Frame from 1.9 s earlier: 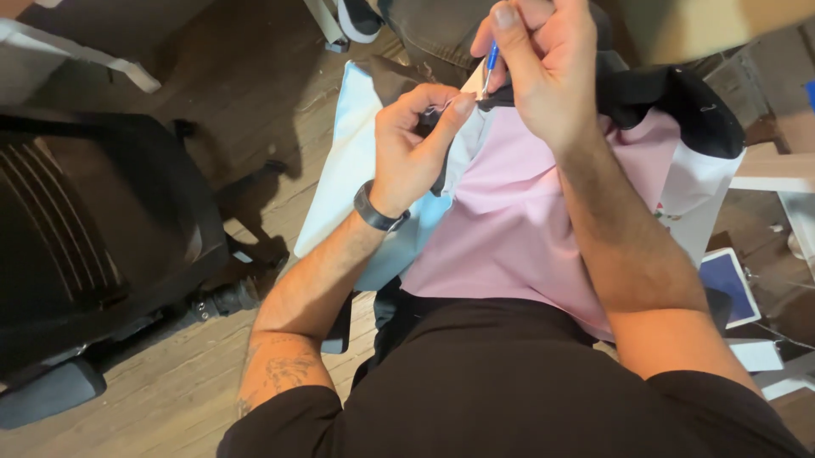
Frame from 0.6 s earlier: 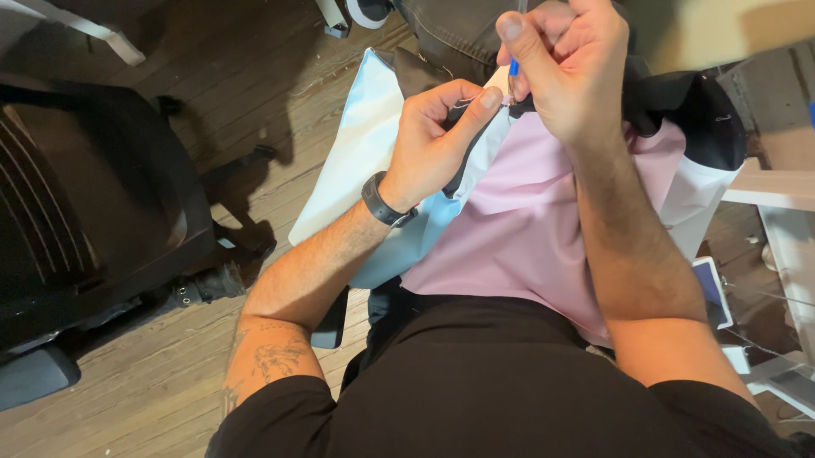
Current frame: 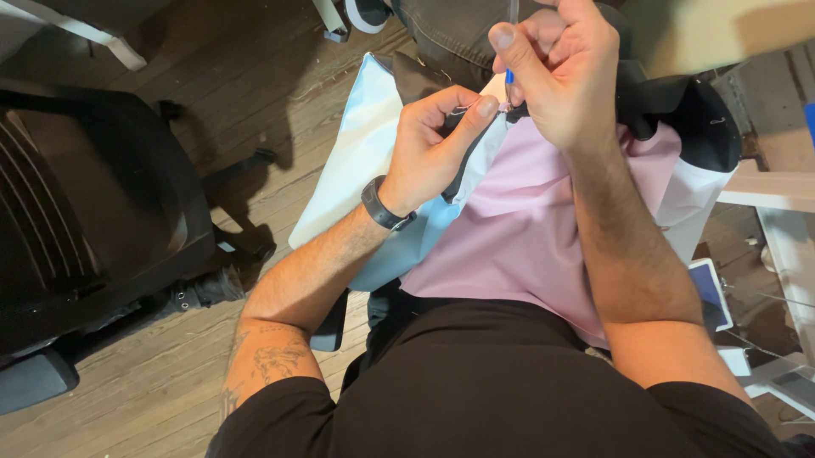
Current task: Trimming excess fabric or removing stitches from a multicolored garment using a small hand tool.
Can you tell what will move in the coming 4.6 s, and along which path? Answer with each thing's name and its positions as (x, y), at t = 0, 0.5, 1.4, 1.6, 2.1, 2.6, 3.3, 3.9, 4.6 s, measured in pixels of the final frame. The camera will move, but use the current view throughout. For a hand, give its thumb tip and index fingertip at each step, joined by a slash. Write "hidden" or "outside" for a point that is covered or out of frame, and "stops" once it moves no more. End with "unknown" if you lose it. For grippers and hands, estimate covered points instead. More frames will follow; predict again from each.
pink, blue, white and black garment: (516, 193) (514, 193) (514, 195) (513, 196) (512, 198) (515, 200) (553, 196) (606, 190) (626, 164)
blue seam ripper: (509, 75) (505, 83) (511, 81) (506, 81) (500, 92) (514, 83) (680, 53) (682, 88) hidden
left hand: (488, 107)/(497, 116) (490, 115)/(496, 119) (483, 125)/(480, 127) (478, 127)/(476, 129) (480, 130)/(479, 131) (496, 139)/(477, 129) (535, 139)/(542, 124) (604, 143)/(630, 127) (655, 131)/(611, 101)
right hand: (503, 28)/(520, 8) (495, 38)/(505, 11) (514, 29)/(524, 13) (513, 32)/(522, 17) (493, 43)/(496, 19) (526, 36)/(531, 13) outside/(703, 18) (742, 34)/(701, 38) (753, 34)/(726, 27)

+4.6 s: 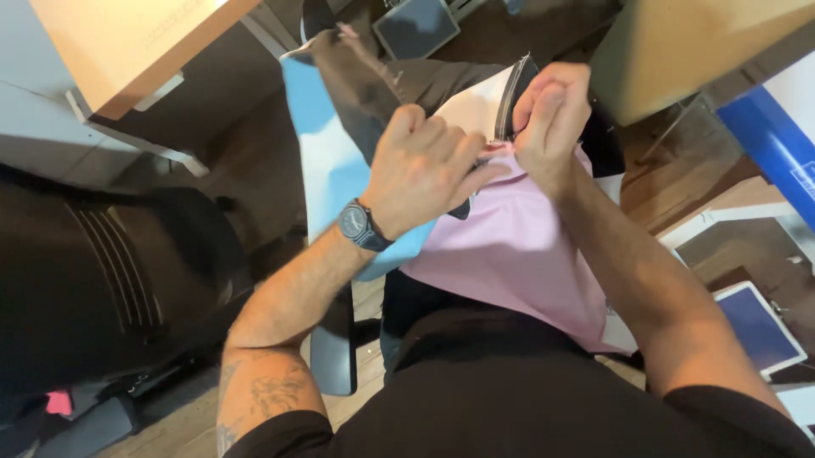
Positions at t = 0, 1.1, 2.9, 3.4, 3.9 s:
pink, blue, white and black garment: (490, 204) (500, 76) (521, 196) (517, 178) outside
right hand: (553, 92)/(543, 88) outside outside/(564, 63) outside outside

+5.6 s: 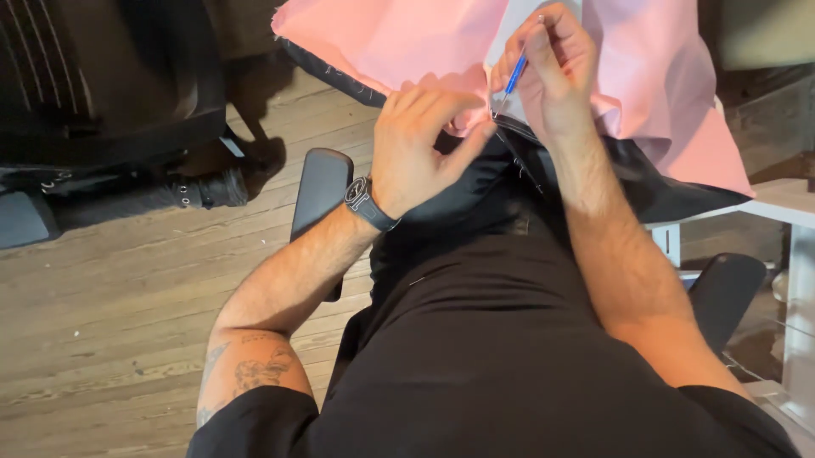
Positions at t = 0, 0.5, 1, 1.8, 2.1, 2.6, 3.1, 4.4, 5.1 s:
pink, blue, white and black garment: (490, 51) (484, 52) (472, 60) (473, 54) (471, 53) (468, 53) (466, 53) (465, 50) (475, 44)
blue seam ripper: (516, 74) (507, 77) (506, 72) (508, 75) (506, 76) (502, 74) (497, 78) (492, 77) (511, 53)
left hand: (483, 124)/(472, 114) (473, 125)/(465, 124) (468, 104)/(463, 107) (476, 91)/(479, 97) (476, 87)/(482, 93) (476, 80)/(473, 93) (475, 78)/(472, 96) (471, 76)/(468, 94) (473, 79)/(456, 82)
right hand: (546, 23)/(532, 35) (528, 44)/(523, 37) (528, 45)/(527, 33) (525, 55)/(540, 30) (521, 59)/(539, 31) (517, 56)/(536, 31) (510, 57)/(525, 39) (503, 59)/(524, 43) (524, 15)/(517, 9)

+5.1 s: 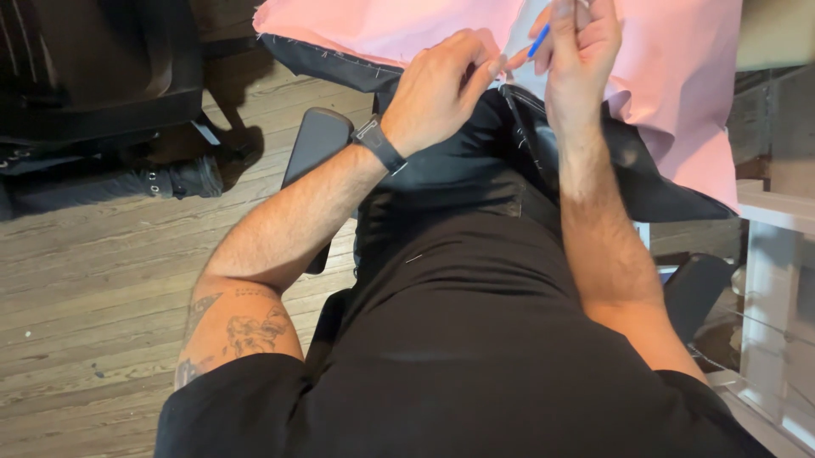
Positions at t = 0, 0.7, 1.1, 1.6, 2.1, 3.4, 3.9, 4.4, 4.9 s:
pink, blue, white and black garment: (503, 28) (523, 48) (527, 56) (512, 71) (504, 75) (496, 73) (491, 74) (485, 73) (483, 72)
blue seam ripper: (539, 41) (638, 95) (721, 140) hidden hidden (573, 79) (551, 102) (547, 105) (527, 116)
left hand: (498, 64)/(479, 66) (489, 82)/(487, 74) (459, 98)/(463, 85) (477, 184)/(464, 163) (506, 191)/(474, 153) (510, 163)/(494, 141) (483, 134)/(488, 121) (483, 128)/(485, 122) (483, 125)/(483, 119)
right hand: (558, 1)/outside (535, 114)/(531, 97) (628, 156)/(623, 136) (610, 169)/(606, 162) (606, 134)/(622, 122) (579, 117)/(575, 72) (598, 79)/(569, 80) (583, 80)/(558, 80) (542, 95)/(542, 90)

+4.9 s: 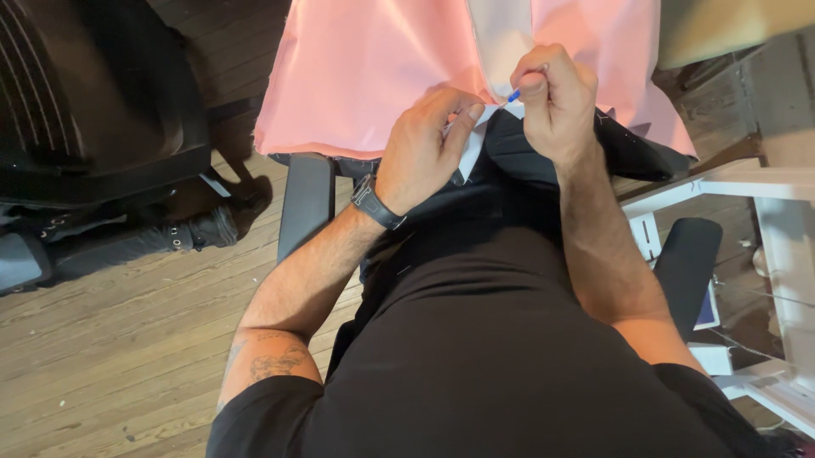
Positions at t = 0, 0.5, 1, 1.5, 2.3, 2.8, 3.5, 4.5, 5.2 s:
pink, blue, white and black garment: (469, 66) (469, 63) (472, 63) (476, 61) (486, 50) (477, 61) (474, 61) (501, 47) (505, 57)
blue seam ripper: (514, 95) (531, 88) (538, 92) (545, 97) (570, 105) (529, 87) (525, 92) (676, 64) (653, 64)
left hand: (478, 109)/(477, 106) (471, 110)/(468, 107) (469, 105)/(468, 106) (491, 129)/(484, 104) (518, 97)/(507, 97) (500, 108)/(495, 113) (492, 101)/(486, 111) (437, 107)/(436, 104) (435, 141)/(433, 132)
right hand: (524, 73)/(523, 72) (550, 68)/(538, 69) (501, 98)/(517, 89) (573, 60)/(557, 66) (610, 100)/(570, 86) (556, 47)/(534, 61) (540, 76)/(535, 74) (730, 31)/(679, 49) (714, 11)/(670, 51)

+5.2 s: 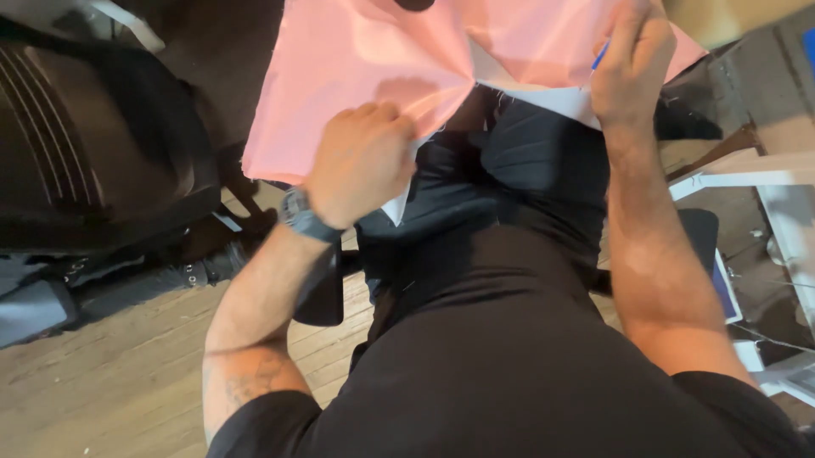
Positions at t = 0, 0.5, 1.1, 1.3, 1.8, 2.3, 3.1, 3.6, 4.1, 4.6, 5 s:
pink, blue, white and black garment: (458, 66) (468, 57) (449, 63) (441, 64) (434, 68) (431, 71) (431, 68) (435, 69) (447, 54) (443, 55) (441, 63)
blue seam ripper: (600, 56) (522, 80) (490, 77) (476, 71) (475, 71) (462, 87) (469, 79) (470, 73) (471, 68) (472, 63) (485, 114)
left hand: (403, 152)/(399, 144) (447, 102)/(444, 99) (444, 108)/(441, 106) (441, 110)/(438, 107) (435, 109)/(432, 109) (433, 107)/(432, 103) (419, 106)/(419, 102) (417, 110)/(416, 108) (439, 100)/(428, 94) (441, 93)/(437, 93) (443, 86)/(437, 93)
right hand: (645, 1)/(614, 42) (567, 75)/(538, 71) (517, 63)/(500, 57) (508, 58)/(491, 41) (494, 52)/(486, 49) (456, 76)/(469, 69) (472, 72)/(484, 61) (449, 80)/(464, 76) (452, 67)/(464, 64) (476, 41)/(472, 54) (493, 52)/(489, 53)

